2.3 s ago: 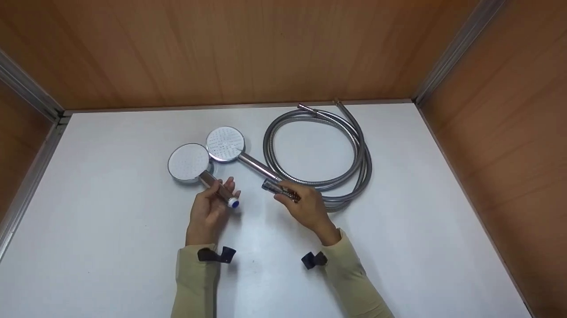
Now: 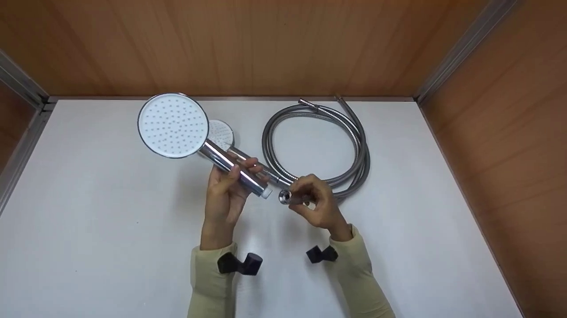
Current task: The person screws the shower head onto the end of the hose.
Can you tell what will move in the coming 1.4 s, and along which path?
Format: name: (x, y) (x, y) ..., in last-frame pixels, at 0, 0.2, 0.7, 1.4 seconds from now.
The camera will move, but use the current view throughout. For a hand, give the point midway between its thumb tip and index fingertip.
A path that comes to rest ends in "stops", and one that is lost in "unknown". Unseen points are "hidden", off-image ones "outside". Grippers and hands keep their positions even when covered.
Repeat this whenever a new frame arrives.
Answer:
coiled metal shower hose: (349, 192) (346, 192) (350, 208) (332, 215)
right hand: (287, 196) (283, 197) (278, 201) (271, 196)

